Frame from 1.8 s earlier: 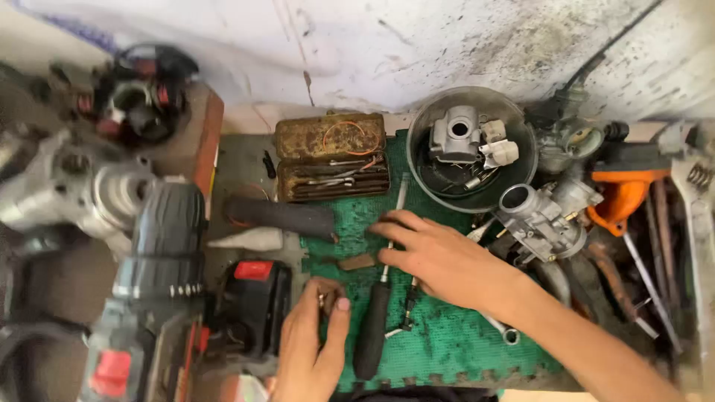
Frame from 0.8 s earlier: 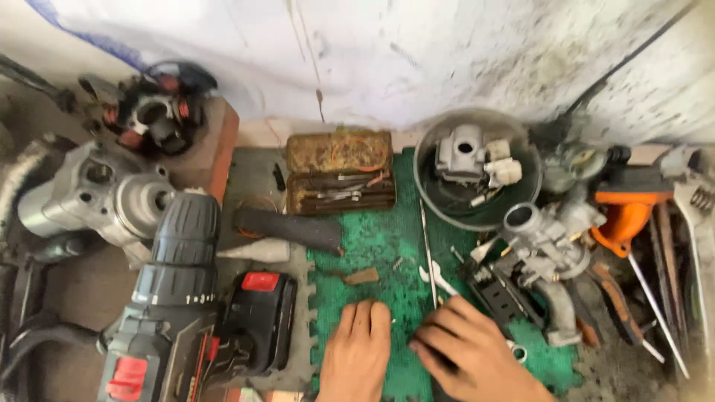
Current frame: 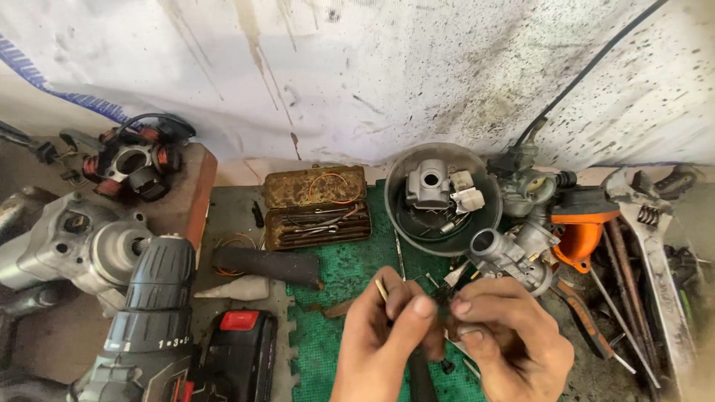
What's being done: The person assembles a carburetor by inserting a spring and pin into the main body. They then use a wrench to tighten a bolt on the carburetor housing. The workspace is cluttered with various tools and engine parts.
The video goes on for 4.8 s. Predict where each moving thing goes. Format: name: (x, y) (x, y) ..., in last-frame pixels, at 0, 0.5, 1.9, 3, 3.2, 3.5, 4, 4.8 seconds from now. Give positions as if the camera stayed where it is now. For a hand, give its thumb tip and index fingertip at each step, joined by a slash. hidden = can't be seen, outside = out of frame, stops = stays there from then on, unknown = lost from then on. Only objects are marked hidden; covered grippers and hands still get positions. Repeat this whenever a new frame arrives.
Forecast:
brass adjusting screw with black knob: (384, 295) hidden hidden (436, 294) (401, 355) (398, 349) (391, 331) (437, 303)
left hand: (426, 299)/(398, 317) (351, 305)/(353, 305) (467, 304)/(461, 275) (453, 307)/(441, 299) (419, 355)/(414, 355) (407, 348)/(404, 343) (408, 328)/(404, 327) (434, 312)/(437, 302)
right hand: (468, 322)/(467, 306) (504, 314)/(509, 305) (526, 354)/(521, 318) (491, 334)/(502, 318) (435, 354)/(439, 343) (423, 356)/(431, 347) (481, 331)/(479, 322) (458, 316)/(465, 304)

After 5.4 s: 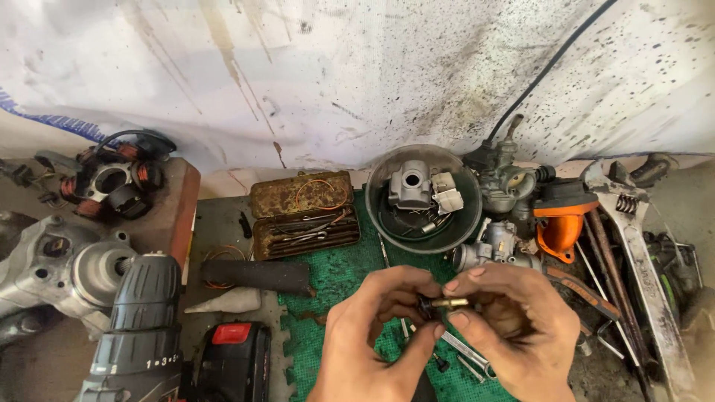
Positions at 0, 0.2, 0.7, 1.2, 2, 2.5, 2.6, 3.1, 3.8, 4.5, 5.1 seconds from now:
brass adjusting screw with black knob: (440, 304) (451, 301) (447, 312) (406, 285) (370, 251) (395, 263) (399, 262) (400, 267) (403, 286) (365, 288) (362, 262)
small coil spring: hidden hidden hidden hidden hidden (428, 254) (433, 247) (411, 262) (406, 288) (370, 286) (367, 259)
left hand: (437, 327)/(425, 277) (437, 324)/(426, 282) (422, 324)/(415, 303) (400, 293)/(388, 267) (364, 273)/(367, 248) (379, 282)/(380, 259) (378, 280)/(381, 257) (384, 293)/(382, 270) (397, 312)/(397, 287) (352, 312)/(355, 292) (350, 286)/(355, 265)
right hand: (460, 312)/(477, 272) (467, 307)/(484, 267) (446, 319)/(461, 275) (414, 291)/(415, 243) (388, 320)/(369, 298) (437, 255)/(428, 245) (442, 252)/(435, 238) (423, 263)/(418, 240) (413, 282)/(421, 238) (437, 335)/(430, 313) (454, 318)/(461, 302)

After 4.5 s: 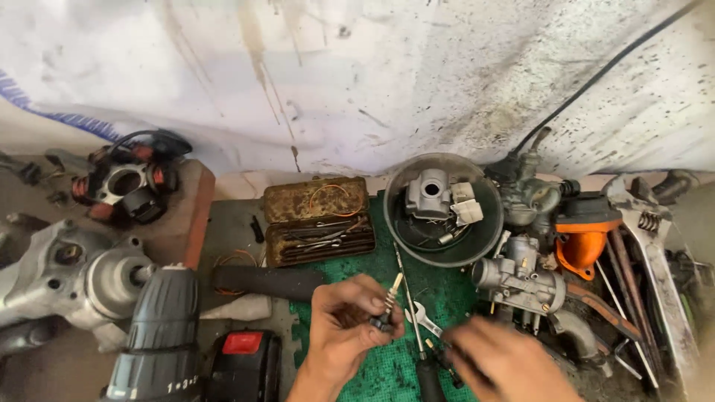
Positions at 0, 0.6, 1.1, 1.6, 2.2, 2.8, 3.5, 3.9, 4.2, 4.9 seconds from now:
brass adjusting screw with black knob: (389, 304) (384, 275) (393, 287) (412, 304) (463, 325) (488, 342) (486, 332) (491, 339) (476, 352) (511, 321)
small coil spring: (390, 299) (385, 270) (396, 281) (413, 301) (463, 324) (488, 339) (486, 331) (494, 327) (499, 324) (510, 317)
left hand: (376, 329)/(377, 307) (372, 300)/(376, 277) (382, 312)/(384, 294) (397, 325)/(399, 313) (452, 353)/(438, 319) (494, 367)/(493, 358) (498, 368)/(492, 348) (501, 337)/(497, 323) (488, 350)/(485, 338) (503, 333)/(486, 255)
right hand: (456, 349)/(449, 327) (475, 333)/(482, 316) (495, 378)/(499, 366) (582, 325)/(593, 318) (469, 374)/(485, 344) (489, 371)/(492, 355) (501, 361)/(498, 334) (511, 343)/(491, 325) (492, 355)/(471, 337) (535, 347)/(527, 322)

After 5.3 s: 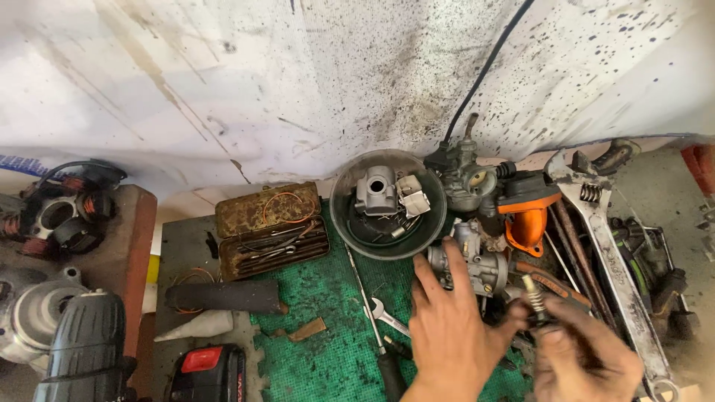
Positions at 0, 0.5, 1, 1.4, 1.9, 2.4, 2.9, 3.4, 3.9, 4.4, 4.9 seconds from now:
silver carburetor with flared intake: (469, 264) (465, 278) (385, 281) (390, 282) (401, 298) (398, 282) (379, 286) (353, 277) (339, 283) (332, 250) (337, 251)
brass adjusting screw with black knob: (535, 303) (558, 298) (473, 336) (484, 317) (487, 262) (421, 343) (401, 331) (403, 321) (386, 305) (364, 282) (402, 277)
small coil spring: (535, 300) (558, 296) (471, 333) (484, 315) (486, 259) (439, 298) (400, 330) (402, 320) (386, 304) (365, 282) (393, 277)
left hand: (517, 321)/(442, 240) (496, 301)/(426, 238) (329, 272)/(403, 253) (380, 325)/(369, 246) (350, 300)/(365, 250) (342, 259)/(400, 244) (323, 277)/(409, 226) (298, 272)/(382, 221) (272, 282)/(367, 214) (275, 242)/(343, 199) (293, 280)/(330, 194)
right hand: (548, 327)/(545, 309) (577, 323)/(572, 306) (495, 358)/(495, 331) (498, 345)/(500, 321) (519, 292)/(508, 260) (462, 376)/(462, 347) (415, 363)/(419, 343) (431, 361)/(426, 336) (428, 360)/(427, 344) (392, 300)/(388, 279) (416, 289)/(432, 262)

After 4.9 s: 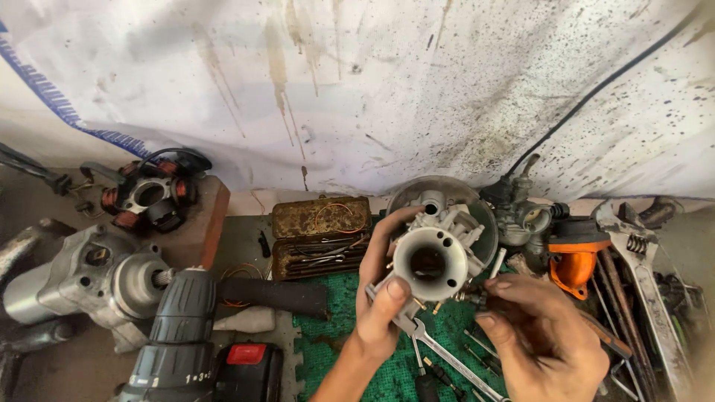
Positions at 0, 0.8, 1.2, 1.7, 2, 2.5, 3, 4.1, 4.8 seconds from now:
silver carburetor with flared intake: (432, 262) (425, 265) (418, 264) (417, 262) (421, 266) stops
brass adjusting screw with black knob: (470, 297) (462, 295) (456, 291) (453, 290) (455, 294) (455, 297) stops
small coil spring: (461, 296) (452, 293) (447, 290) (443, 289) (446, 293) (445, 295) (447, 296) (440, 294) (441, 296)
left hand: (401, 282)/(413, 210) (395, 279)/(405, 213) (388, 283)/(398, 212) (382, 272)/(402, 217) (385, 275)/(407, 217) (383, 270)/(412, 220) (387, 267)/(416, 222) (378, 260)/(414, 224) (387, 263)/(418, 225)
right hand: (484, 311)/(503, 287) (475, 305)/(497, 288) (462, 307)/(482, 298) (469, 311)/(485, 295) (467, 311)/(484, 299) (469, 310)/(483, 301) (481, 305)/(490, 291) (461, 323)/(494, 282) (456, 319)/(479, 287)

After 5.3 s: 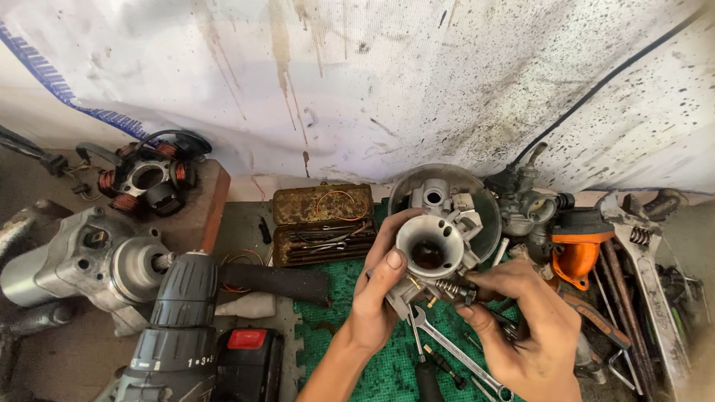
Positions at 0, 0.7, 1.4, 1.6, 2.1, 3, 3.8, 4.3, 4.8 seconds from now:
silver carburetor with flared intake: (432, 257) (422, 252) (422, 252) (420, 254) (414, 253) (434, 255) (435, 253) (432, 251) (428, 243)
brass adjusting screw with black knob: (457, 291) (449, 284) (447, 283) (445, 287) (431, 279) (445, 290) (434, 289) (432, 287) (434, 276)
small coil spring: (447, 287) (440, 280) (438, 280) (436, 283) (423, 275) hidden hidden hidden hidden
left hand: (397, 254)/(425, 216) (383, 244)/(417, 212) (383, 245)/(418, 213) (380, 242)/(419, 218) (365, 230)/(431, 235) (412, 260)/(415, 220) (403, 263)/(408, 219) (405, 260)/(406, 219) (403, 251)/(394, 217)
right hand: (464, 302)/(481, 278) (455, 299)/(479, 268) (444, 294)/(476, 266) (434, 305)/(475, 276) (431, 297)/(460, 261) (441, 300)/(453, 268) (422, 299)/(453, 281) (429, 290)/(439, 285) (437, 286)/(447, 271)

